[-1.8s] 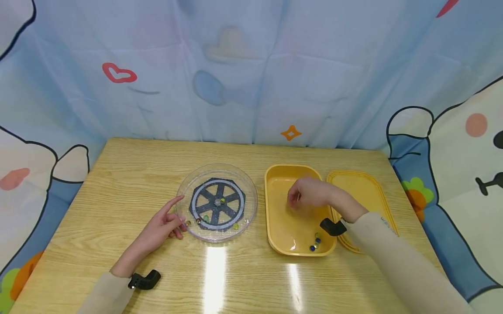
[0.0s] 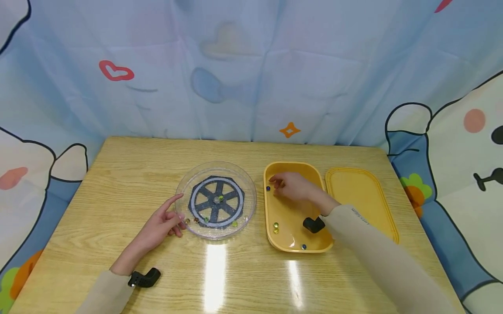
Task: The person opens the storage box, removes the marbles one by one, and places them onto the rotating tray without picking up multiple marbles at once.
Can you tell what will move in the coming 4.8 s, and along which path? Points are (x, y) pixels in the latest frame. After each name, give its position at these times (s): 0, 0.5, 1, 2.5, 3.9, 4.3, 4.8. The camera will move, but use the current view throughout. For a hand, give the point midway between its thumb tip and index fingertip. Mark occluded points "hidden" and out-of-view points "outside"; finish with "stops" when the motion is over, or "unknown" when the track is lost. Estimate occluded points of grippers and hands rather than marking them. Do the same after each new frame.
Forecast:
blue glass marble: (268, 188) (267, 183) (269, 179) (241, 190) (208, 212) stops
clear greenish glass marble: (276, 225) (276, 225) (276, 225) (276, 225) (276, 225) (269, 202) (270, 199)
right hand: (284, 186) (280, 183) (281, 181) (256, 189) (282, 197) (282, 200) (284, 196)

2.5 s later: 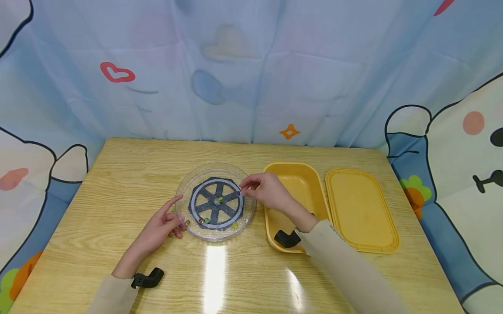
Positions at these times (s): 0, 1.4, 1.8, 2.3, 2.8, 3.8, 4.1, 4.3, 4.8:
blue glass marble: (241, 191) (208, 214) stops
clear greenish glass marble: (273, 212) (273, 212) (270, 203) (271, 200) (270, 185) (242, 192) (238, 194) (210, 230) (210, 230)
right hand: (256, 190) (282, 198) (282, 202) (284, 197) (284, 186) (256, 193) (253, 196) (255, 194) (273, 187)

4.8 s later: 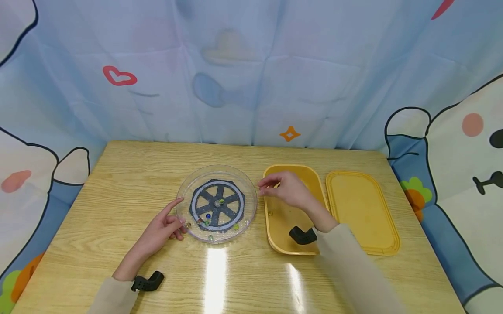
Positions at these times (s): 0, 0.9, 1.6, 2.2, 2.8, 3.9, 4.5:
yellow-green glass marble: (270, 214) (270, 214) (271, 210) (273, 198) (262, 189) (228, 218) hidden
right hand: (273, 189) (284, 207) (283, 210) (287, 199) (276, 190) (253, 196) (285, 195)

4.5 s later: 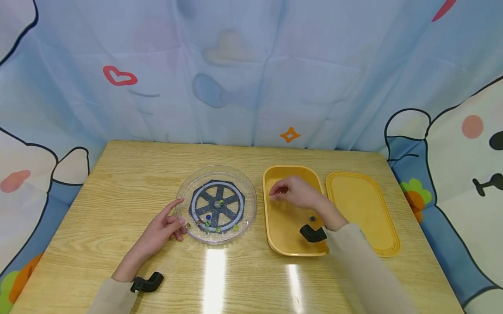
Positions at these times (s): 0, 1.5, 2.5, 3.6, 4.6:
dark blue glass marble: (313, 218) (313, 218) (313, 218) (273, 215) (248, 191)
right hand: (285, 196) (307, 214) (289, 218) (286, 215) (262, 193)

